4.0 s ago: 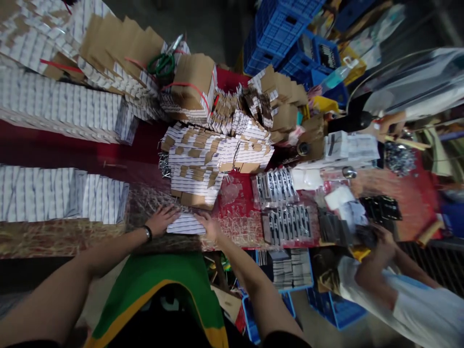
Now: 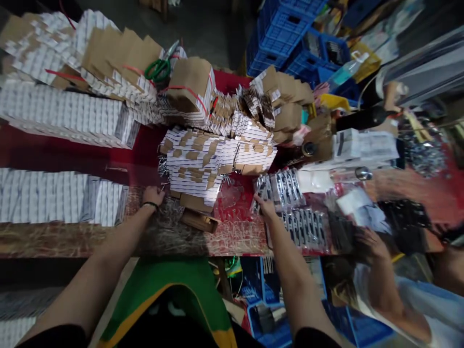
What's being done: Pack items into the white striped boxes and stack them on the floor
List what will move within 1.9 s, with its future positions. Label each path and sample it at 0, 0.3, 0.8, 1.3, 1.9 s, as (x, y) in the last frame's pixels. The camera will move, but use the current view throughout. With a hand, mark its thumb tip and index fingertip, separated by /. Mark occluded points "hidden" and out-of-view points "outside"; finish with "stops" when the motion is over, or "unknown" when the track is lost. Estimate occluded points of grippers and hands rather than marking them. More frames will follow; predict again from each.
white striped box: (199, 220) (199, 220) (190, 224) (188, 227) (194, 224)
metal handle in plastic bag: (260, 193) (230, 234) (188, 222) hidden hidden
left hand: (161, 194)/(161, 196) (169, 211)/(169, 211) (174, 226)/(178, 216) (182, 237)/(187, 219) (188, 236)/(196, 220)
right hand: (254, 196)/(257, 200) (233, 232)/(230, 233) (201, 226)/(202, 224) (195, 239)/(196, 219) (195, 227)/(199, 217)

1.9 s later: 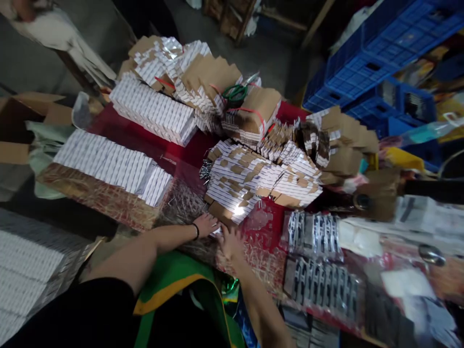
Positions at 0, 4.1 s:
right hand: (218, 234)/(223, 226) (212, 250)/(216, 234)

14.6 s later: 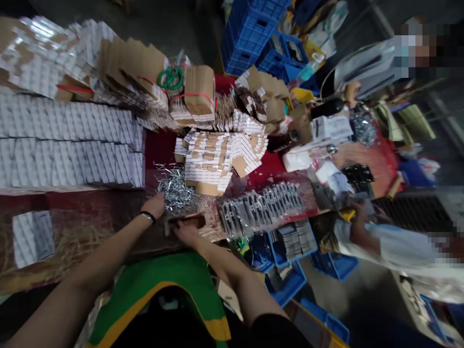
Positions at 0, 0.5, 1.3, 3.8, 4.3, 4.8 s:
white striped box: (186, 222) (185, 222) (174, 225) (168, 263) (164, 230) (60, 235)
metal handle in plastic bag: (224, 218) (219, 216) (176, 226) hidden hidden hidden
left hand: (160, 200)/(163, 198) (178, 234)/(182, 229) (161, 233)/(162, 217) (145, 265)/(152, 258) (160, 230)/(161, 233) (152, 198)/(152, 201)
right hand: (176, 233)/(174, 231) (217, 225)/(220, 215) (191, 220)/(191, 217) unknown

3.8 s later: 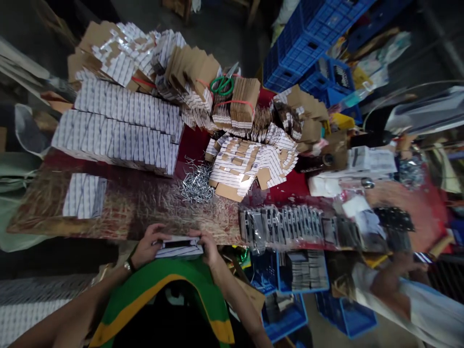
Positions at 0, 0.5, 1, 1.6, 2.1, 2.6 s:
white striped box: (180, 248) (185, 216) (105, 195) stops
white striped box: hidden hidden (204, 210) (210, 222) (218, 220) (200, 220)
metal handle in plastic bag: (245, 227) (245, 227) (252, 221) (224, 215) (234, 221) (202, 217)
left hand: (162, 242)/(168, 239) (181, 215)/(181, 219) (179, 186)/(178, 188) (205, 215)/(208, 212) (211, 223)/(213, 216) (190, 220)/(191, 204)

